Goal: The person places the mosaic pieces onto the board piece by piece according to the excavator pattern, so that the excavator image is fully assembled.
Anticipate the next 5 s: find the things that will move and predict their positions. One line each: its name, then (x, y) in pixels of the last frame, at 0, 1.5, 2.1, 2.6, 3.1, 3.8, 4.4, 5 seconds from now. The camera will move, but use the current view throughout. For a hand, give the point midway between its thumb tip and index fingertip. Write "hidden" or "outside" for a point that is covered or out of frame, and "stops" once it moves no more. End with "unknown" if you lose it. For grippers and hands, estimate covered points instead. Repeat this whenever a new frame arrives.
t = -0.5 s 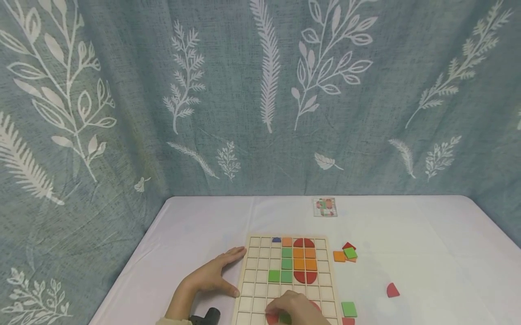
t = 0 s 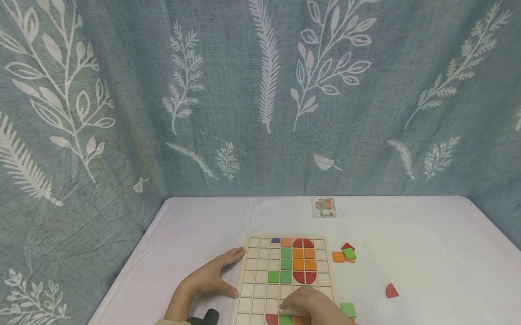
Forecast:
green square tile: (348, 310) (350, 305) (354, 304) (361, 292) (317, 280) (281, 292) stops
right hand: (270, 313) (332, 301) (332, 300) (339, 289) (300, 276) (263, 290) (260, 291) (266, 290)

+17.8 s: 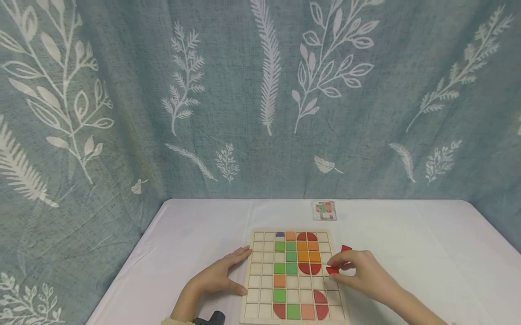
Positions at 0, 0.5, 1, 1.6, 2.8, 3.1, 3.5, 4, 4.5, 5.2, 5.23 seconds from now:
red quarter-circle tile: (332, 270) (284, 255) stops
red quarter-circle tile: (393, 296) (393, 296) (393, 296) (393, 296) (393, 296) (393, 296) (393, 297) (393, 297) (380, 283) (293, 250) (290, 249)
right hand: (314, 268) (270, 254) (264, 253) (266, 253) (337, 259) (363, 279) (378, 295) (378, 295) (365, 279) (283, 249) (280, 248)

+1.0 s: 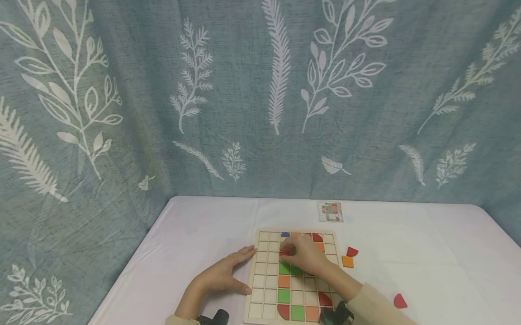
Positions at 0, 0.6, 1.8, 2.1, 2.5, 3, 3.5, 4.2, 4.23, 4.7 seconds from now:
red quarter-circle tile: (400, 302) (400, 302) (400, 302) (400, 302) (400, 302) (400, 302) (387, 287) (299, 251) (295, 250) (275, 245)
right hand: (268, 253) (271, 253) (343, 262) (369, 282) (384, 299) (384, 300) (371, 282) (288, 249) (285, 248) (264, 243)

